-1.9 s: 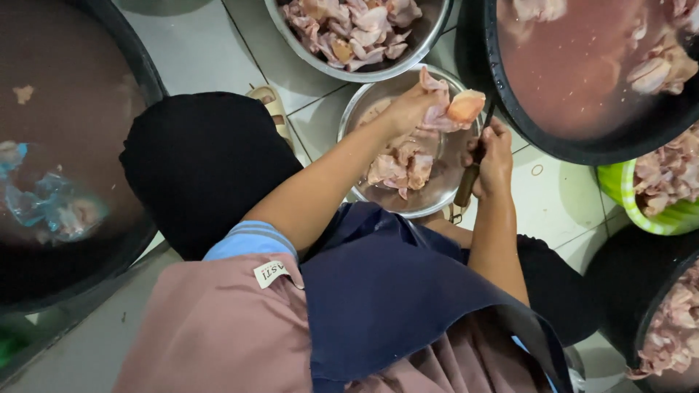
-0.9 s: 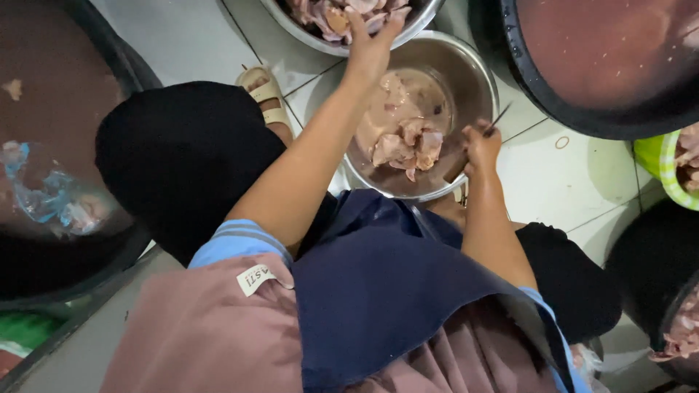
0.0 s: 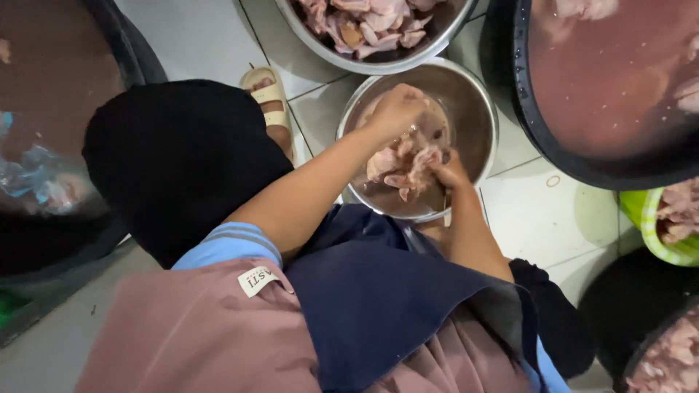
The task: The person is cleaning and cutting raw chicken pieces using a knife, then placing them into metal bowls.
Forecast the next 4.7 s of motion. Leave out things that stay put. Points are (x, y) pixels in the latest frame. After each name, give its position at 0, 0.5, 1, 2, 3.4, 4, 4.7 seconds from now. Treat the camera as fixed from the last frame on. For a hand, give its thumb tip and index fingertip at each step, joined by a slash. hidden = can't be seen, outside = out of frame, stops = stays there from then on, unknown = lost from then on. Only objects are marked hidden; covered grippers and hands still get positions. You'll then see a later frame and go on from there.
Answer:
wooden-handled knife: (448, 180) (459, 178) (460, 175) (460, 170) (459, 192) (467, 174) (488, 162)
large bony chicken piece with skin: (426, 162) (439, 158) (435, 164) (439, 149) (429, 151) (448, 135) (459, 147)
left hand: (427, 106)/(423, 98) (458, 175)/(457, 133) (457, 157)/(461, 130) (433, 100)/(439, 109) (390, 95)/(421, 107) (431, 83)/(446, 98) (440, 143)/(441, 130)
right hand: (421, 162)/(438, 149) (427, 168)/(467, 141) (437, 166)/(462, 143) (446, 155)/(473, 149) (431, 176)/(467, 176) (457, 143)/(464, 137) (468, 140)/(485, 139)

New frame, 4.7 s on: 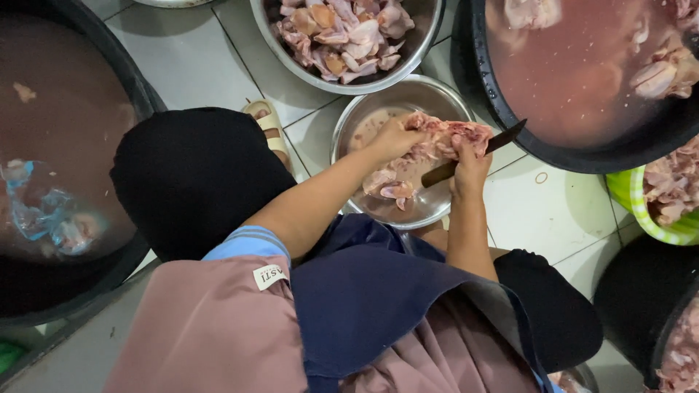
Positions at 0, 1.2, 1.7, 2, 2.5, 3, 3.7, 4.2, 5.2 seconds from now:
wooden-handled knife: (474, 153) (428, 175) (397, 154) (389, 171) (389, 170) (421, 180) (430, 165) (404, 137) (434, 149)
large bony chicken piece with skin: (443, 135) (405, 117) (391, 114) (387, 121) (384, 132) (409, 120) (392, 126) (380, 134) (397, 137)
left hand: (428, 139)/(427, 128) (409, 112)/(401, 107) (404, 110)/(396, 104) (394, 126)/(385, 112) (389, 141)/(380, 130) (413, 103)/(432, 92) (394, 108)/(401, 105) (376, 96)/(387, 104) (382, 96)/(394, 109)
right hand: (453, 136)/(469, 133) (441, 141)/(419, 155) (408, 123)/(395, 138) (385, 123)/(380, 123) (378, 119)/(372, 130) (426, 142)/(422, 157) (420, 129)/(421, 112) (395, 149)/(392, 118) (442, 120)/(446, 109)

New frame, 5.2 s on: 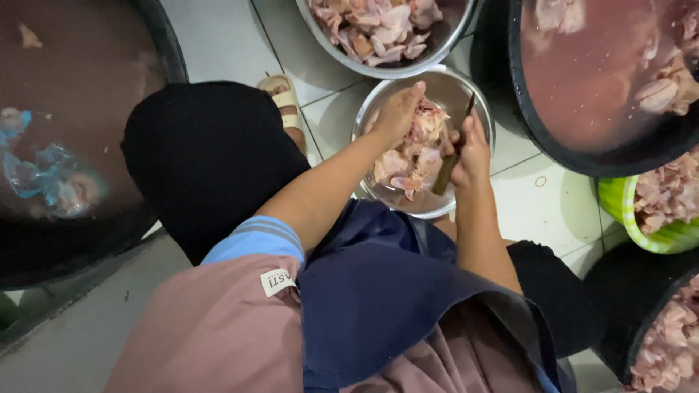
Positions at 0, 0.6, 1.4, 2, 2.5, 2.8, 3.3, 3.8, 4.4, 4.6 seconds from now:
wooden-handled knife: (457, 144) (448, 141) (448, 164) (443, 149) (464, 150) (461, 155) (475, 173) (478, 167) (474, 152) (468, 147)
large bony chicken piece with skin: (428, 126) (432, 116) (452, 125) (436, 120) (454, 129) (443, 121) (456, 121) (454, 125) (453, 117) (449, 113)
left hand: (421, 81)/(426, 98) (442, 106)/(439, 98) (466, 118)/(466, 108) (444, 86)/(450, 100) (446, 111)/(438, 124) (447, 122)/(441, 118) (454, 151)/(451, 137) (461, 139)/(454, 133) (459, 119)/(459, 113) (464, 110)/(459, 112)
right hand: (470, 115)/(473, 105) (464, 118)/(453, 107) (454, 127)/(450, 138) (462, 111)/(434, 124) (466, 129)/(459, 131) (458, 131)/(456, 132) (463, 140)/(471, 114) (480, 134)/(477, 113) (481, 128)/(478, 105) (476, 127)/(473, 104)

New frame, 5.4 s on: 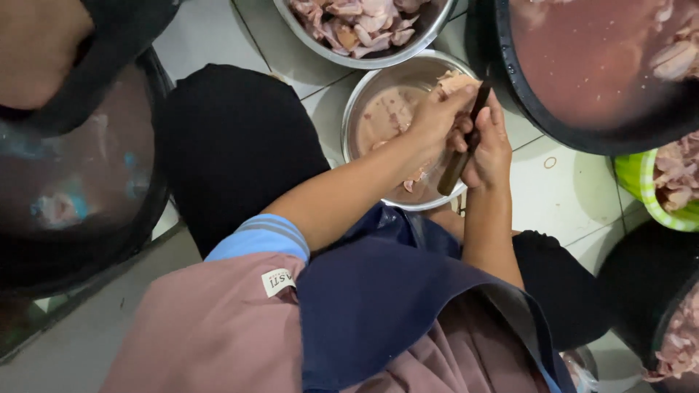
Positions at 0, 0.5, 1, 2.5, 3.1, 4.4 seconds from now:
wooden-handled knife: (466, 133) (517, 147) (548, 157) (546, 203) (547, 186) (536, 197)
large bony chicken piece with skin: (457, 94) (518, 103) (536, 122) (544, 161) (559, 144) (570, 137)
left hand: (473, 89)/(466, 95) (537, 99)/(539, 109) (549, 123)/(555, 128) (556, 157)/(558, 163) (570, 144)/(568, 151) (585, 139)/(586, 147)
right hand: (485, 107)/(487, 86) (541, 128)/(548, 98) (582, 139)/(579, 115) (579, 187)/(574, 172) (573, 171)/(573, 155) (564, 171)/(574, 157)

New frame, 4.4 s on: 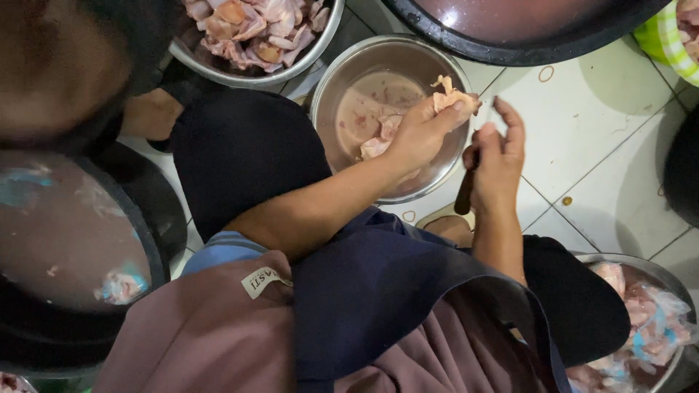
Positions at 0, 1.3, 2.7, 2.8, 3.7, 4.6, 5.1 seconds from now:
wooden-handled knife: (473, 164) (451, 153) (458, 162) (450, 168) (472, 158) (469, 181) (437, 156)
large bony chicken piece with skin: (454, 105) (435, 109) (439, 112) (439, 115) (449, 111) (446, 120) (419, 124)
left hand: (470, 102)/(478, 108) (452, 114)/(459, 109) (443, 130)/(446, 130) (446, 131)/(455, 131) (450, 114)/(454, 115) (453, 131)/(460, 123) (433, 137)/(421, 136)
right hand: (491, 126)/(500, 105) (461, 132)/(475, 107) (465, 128)/(471, 100) (456, 132)/(467, 99) (486, 133)/(487, 102) (467, 147)/(468, 114) (439, 123)/(444, 112)

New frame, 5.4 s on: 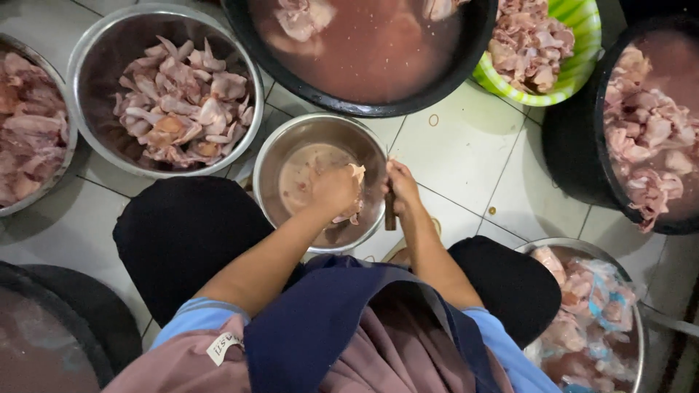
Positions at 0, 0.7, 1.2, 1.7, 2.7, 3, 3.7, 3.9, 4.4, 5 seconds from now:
wooden-handled knife: (389, 191) (377, 175) (353, 187) (324, 142) (365, 176) (372, 172) (382, 178) (387, 173) (384, 179) (375, 182)
large bony chicken piece with skin: (352, 180) (303, 172) (257, 182) (222, 148) (147, 75) stops
small reddish chicken piece: hidden hidden hidden (312, 182) (336, 157) (349, 156) (341, 152) (346, 151) (350, 147) (342, 154)
left hand: (354, 185)/(345, 186) (330, 152)/(330, 155) (281, 140)/(291, 145) (282, 141)/(280, 140) (338, 178)/(332, 150) (343, 170)/(353, 147) (347, 150)/(347, 144) (353, 145)/(353, 139) (352, 159)/(355, 141) (355, 177)/(351, 158)
right hand: (386, 160)/(387, 160) (364, 158)/(365, 154) (334, 171)/(339, 172) (294, 128)/(300, 114) (343, 156)/(346, 156) (347, 160)/(353, 156) (397, 148)/(373, 149) (398, 150)/(380, 144) (379, 158)/(378, 133) (367, 168)/(365, 139)

